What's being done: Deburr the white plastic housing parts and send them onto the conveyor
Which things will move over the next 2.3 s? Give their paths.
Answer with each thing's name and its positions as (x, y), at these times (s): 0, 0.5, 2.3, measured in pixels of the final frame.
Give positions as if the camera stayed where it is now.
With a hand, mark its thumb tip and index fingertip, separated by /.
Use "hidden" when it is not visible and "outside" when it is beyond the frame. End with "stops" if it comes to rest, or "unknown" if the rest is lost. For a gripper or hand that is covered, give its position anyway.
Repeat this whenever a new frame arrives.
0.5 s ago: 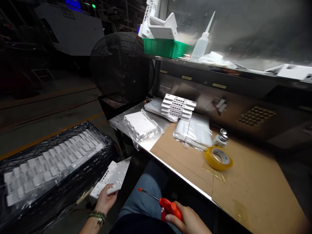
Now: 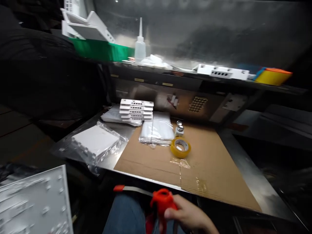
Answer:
red air blow gun: (162, 201) (203, 149) (208, 149)
right hand: (166, 212)/(158, 210) (201, 147)/(203, 145) (186, 152)/(180, 152)

